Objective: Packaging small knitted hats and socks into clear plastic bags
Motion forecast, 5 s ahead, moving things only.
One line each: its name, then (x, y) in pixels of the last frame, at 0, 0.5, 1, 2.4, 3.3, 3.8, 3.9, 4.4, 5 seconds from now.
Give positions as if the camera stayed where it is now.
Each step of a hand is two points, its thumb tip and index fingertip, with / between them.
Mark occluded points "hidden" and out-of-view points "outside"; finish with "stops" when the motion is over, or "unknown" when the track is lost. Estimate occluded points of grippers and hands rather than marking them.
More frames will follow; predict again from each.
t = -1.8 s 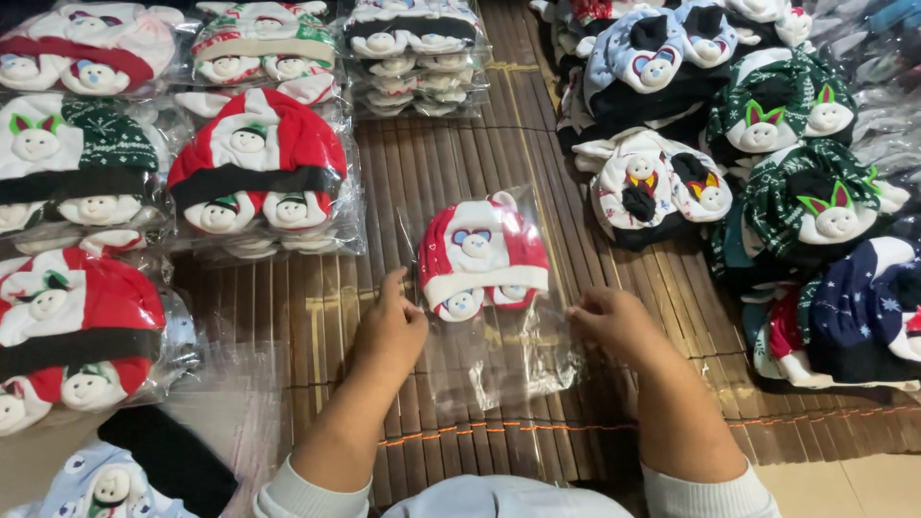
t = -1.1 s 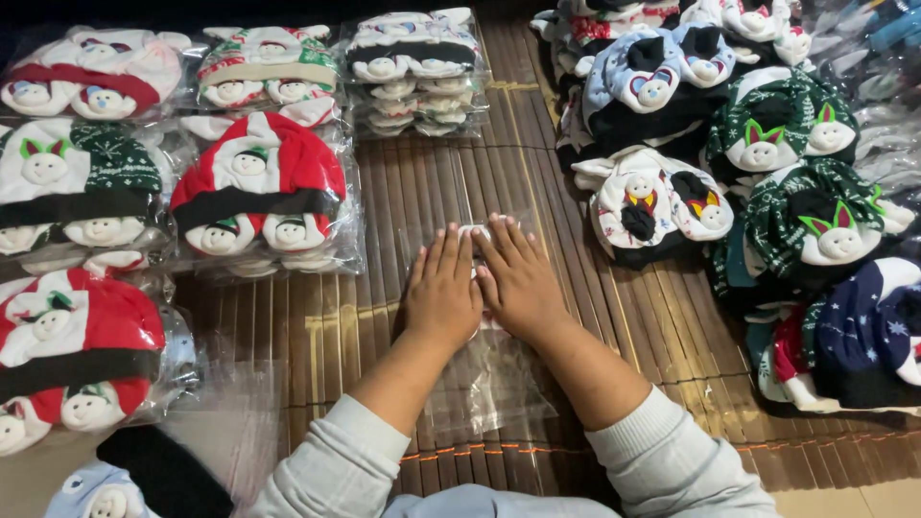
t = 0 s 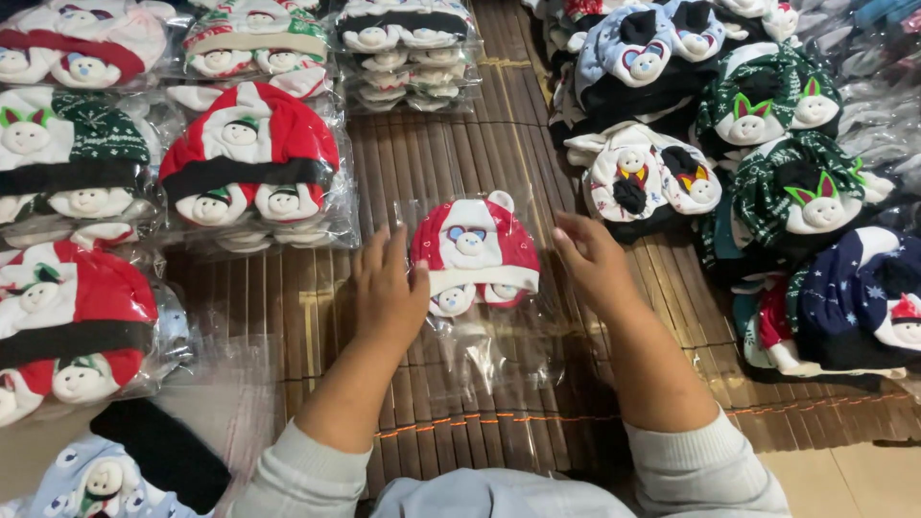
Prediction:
left hand: (422, 269)/(403, 228) (409, 322)/(394, 284) (420, 325)/(404, 296) (423, 340)/(413, 322) (420, 334)/(419, 328) (404, 310)/(409, 305) (403, 304)/(407, 299) (419, 316)/(422, 312) (426, 320)/(425, 309)
right hand: (552, 237)/(556, 221) (561, 304)/(562, 302) (561, 313)/(561, 309) (557, 319)/(557, 317) (559, 321)/(559, 314) (564, 305)/(562, 301) stops

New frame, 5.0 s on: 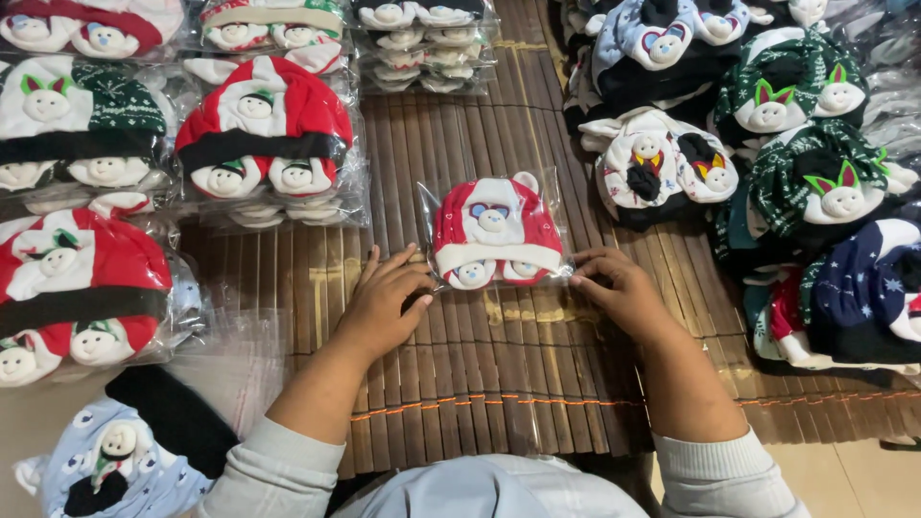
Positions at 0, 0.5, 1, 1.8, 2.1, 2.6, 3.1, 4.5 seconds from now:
red and white hat set in clear plastic bag: (497, 235) (501, 242) (503, 243) (503, 254) (501, 253) (502, 253) (505, 259) (502, 262)
left hand: (432, 299)/(431, 288) (431, 300)/(426, 295) (432, 289)/(426, 291) (426, 293)/(417, 293) (424, 292)/(418, 289) (426, 283)/(418, 285) (431, 283)/(428, 277) (504, 244)/(501, 207)
right hand: (572, 281)/(574, 279) (575, 298)/(580, 298) (579, 300)/(581, 296) (574, 312)/(582, 311) (573, 308)/(579, 303) (575, 298)/(580, 299) (572, 302)/(581, 302) (508, 247)/(509, 217)

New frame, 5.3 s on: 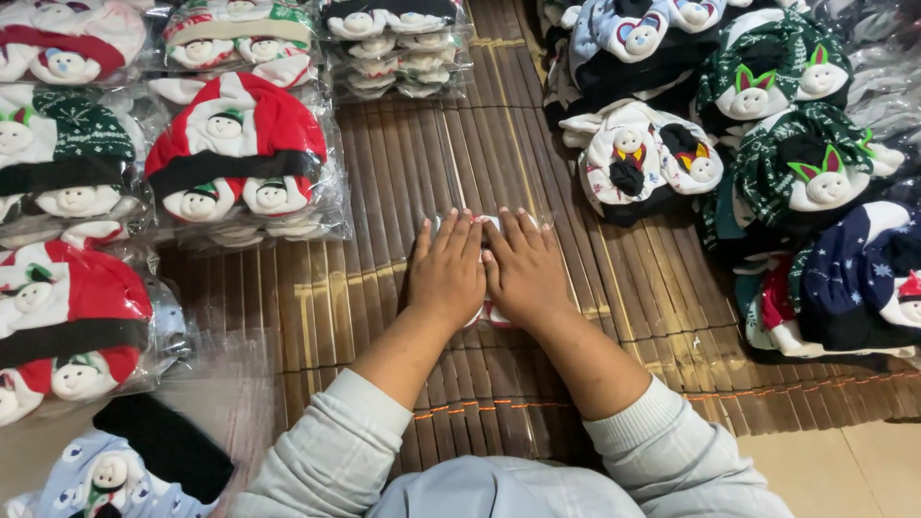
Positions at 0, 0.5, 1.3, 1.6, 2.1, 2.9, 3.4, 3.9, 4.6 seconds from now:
red and white hat set in clear plastic bag: (485, 270) (485, 270) (484, 267) (484, 268) (489, 266) (490, 267) (488, 269) (479, 285) (468, 296)
left hand: (479, 260)/(480, 220) (479, 257)/(480, 218) (477, 260)/(475, 219) (476, 258)/(475, 218) (474, 245)/(466, 207) (494, 253)/(482, 212) (491, 254)/(478, 215) (392, 232)/(402, 204) (403, 272)/(422, 282)
right hand: (487, 257)/(486, 221) (487, 256)/(488, 224) (488, 257)/(486, 223) (488, 256)/(486, 223) (498, 251)/(503, 203) (493, 255)/(488, 218) (492, 255)/(487, 222) (465, 302)/(478, 224) (466, 360)/(453, 301)

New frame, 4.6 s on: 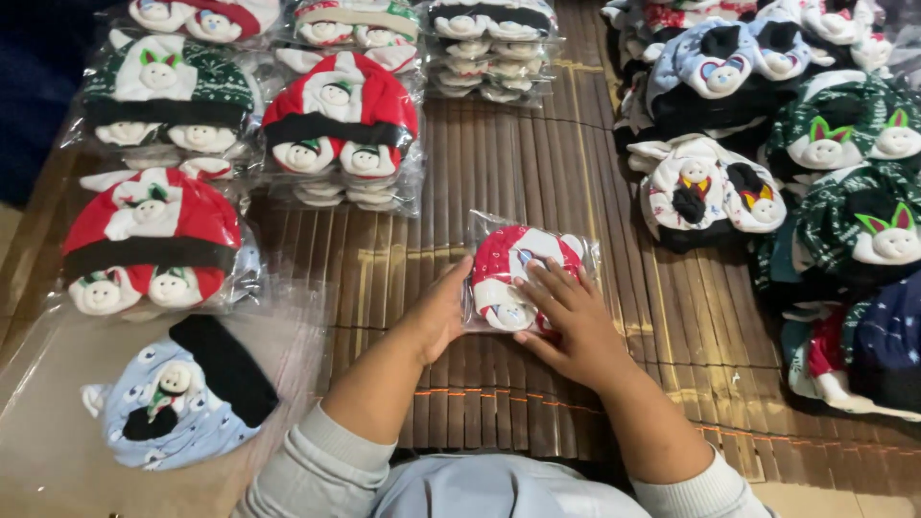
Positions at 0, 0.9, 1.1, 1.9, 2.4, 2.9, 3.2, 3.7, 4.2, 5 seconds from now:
red and white hat set in clear plastic bag: (530, 279) (215, 205) (140, 217) (153, 223) (144, 219) (141, 220) (139, 217) (165, 219) stops
white bunny-ear hat with black brim: (702, 191) (702, 191) (702, 191) (702, 191) (702, 191) (702, 191) (702, 191) (702, 191) (702, 191) (727, 191)
small white bunny-face sock: (688, 194) (688, 194) (688, 194) (688, 194) (688, 194) (688, 194) (688, 194) (688, 194) (688, 194) (718, 189)
small white bunny-face sock: (754, 197) (754, 197) (754, 197) (754, 197) (754, 197) (754, 197) (754, 197) (754, 197) (754, 197) (783, 188)
left hand: (472, 248)/(482, 263) (108, 219)/(120, 205) (29, 221)/(35, 207) (204, 302)/(162, 240) (183, 298)/(147, 237) (196, 292)/(142, 234) (203, 294)/(146, 234) (203, 321)/(148, 237) (347, 331)/(347, 282) (695, 202)/(672, 211)
right hand: (515, 341)/(513, 282) (532, 346)/(529, 293) (533, 348)/(528, 293) (531, 354)/(526, 303) (531, 354)/(526, 305) (530, 353)/(525, 303) (530, 352)/(525, 303) (532, 352)/(527, 301) (636, 280)/(645, 241) (780, 197)/(764, 218)

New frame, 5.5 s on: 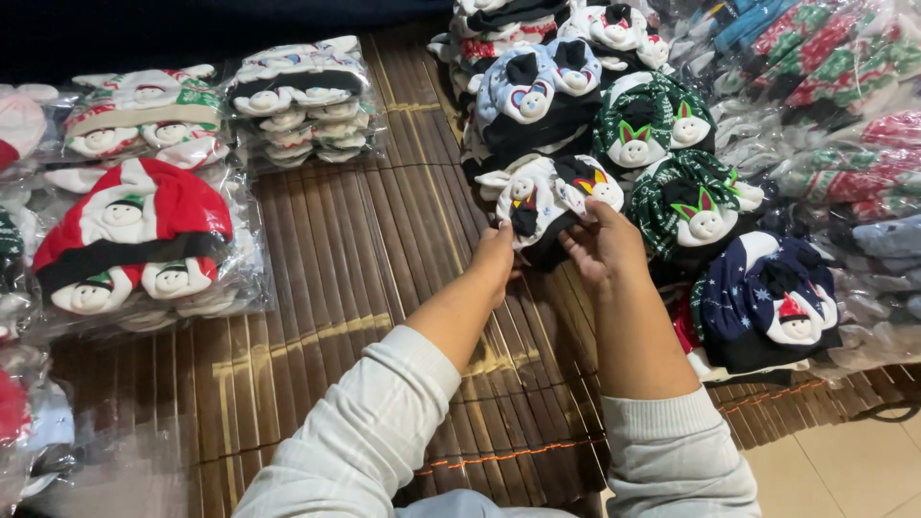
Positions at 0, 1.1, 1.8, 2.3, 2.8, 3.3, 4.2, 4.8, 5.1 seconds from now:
white bunny-ear hat with black brim: (548, 210) (344, 357) (342, 353) (342, 353) (335, 351) (358, 352) (350, 319) (351, 342) (349, 340)
small white bunny-face sock: (524, 210) (275, 363) (232, 363) (164, 404) (136, 424) stops
small white bunny-face sock: (591, 189) (358, 382) (351, 369) (434, 290) (419, 295) (419, 295) (419, 295) (419, 295) (432, 287)
left hand: (507, 219)/(507, 232) (303, 384)/(264, 348) (316, 384)/(303, 353) (252, 408)/(251, 382) (324, 406)/(325, 376) (267, 373)/(260, 354) (279, 334)/(300, 325) (314, 370)/(333, 346) (352, 371)/(362, 332)
right hand: (590, 198)/(600, 207) (401, 407)/(427, 428) (402, 375)/(392, 355) (441, 334)/(449, 295) (392, 379)/(373, 357) (456, 362)/(426, 340) (443, 318)/(407, 303) (425, 373)/(411, 343) (453, 330)/(437, 284)

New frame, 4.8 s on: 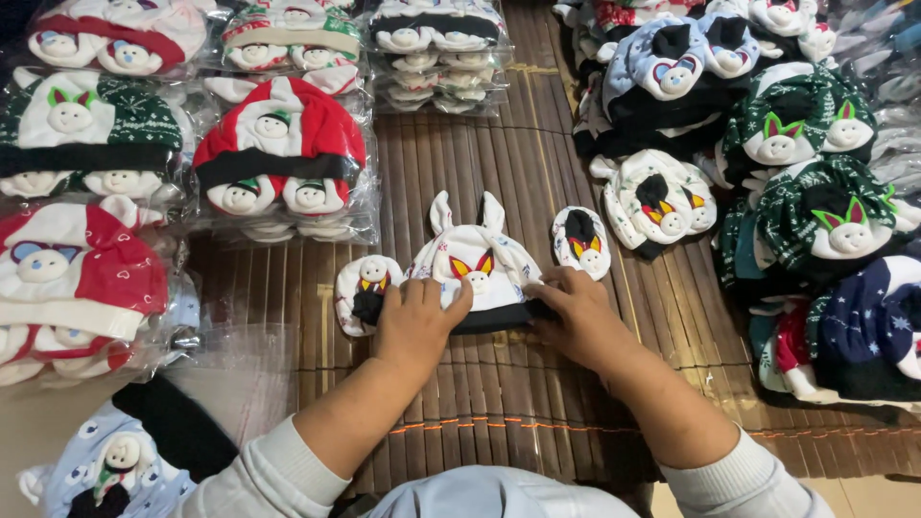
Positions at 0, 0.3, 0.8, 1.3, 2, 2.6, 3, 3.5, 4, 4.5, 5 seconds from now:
white bunny-ear hat with black brim: (476, 279) (478, 276) (490, 270) (491, 270) (494, 263) (499, 266) (496, 265) (494, 267) (508, 264) (507, 262) (491, 266)
small white bunny-face sock: (368, 295) (368, 295) (368, 295) (368, 295) (368, 295) (368, 295) (368, 295) (368, 295) (358, 301) (370, 285) (548, 237)
small white bunny-face sock: (581, 243) (580, 238) (604, 234) (611, 249) (539, 299) (536, 308) (538, 312) stops
left hand: (443, 297)/(464, 278) (474, 306)/(494, 270) (492, 310)/(516, 264) (488, 292)/(491, 267) (504, 263)/(507, 248) (496, 286)/(500, 278) (484, 295)/(491, 279) (472, 312)/(486, 272) (477, 296)/(482, 266) (474, 310)/(480, 277) (471, 308)/(488, 268)
right hand: (535, 324)/(528, 293) (567, 289)/(565, 241) (621, 260)/(613, 236) (619, 284)/(627, 251) (515, 320)/(508, 302) (543, 331)/(542, 307) (553, 332)/(547, 310) (460, 345)/(446, 326) (398, 296)/(373, 292) (408, 287)/(386, 267) (557, 266)/(557, 239)

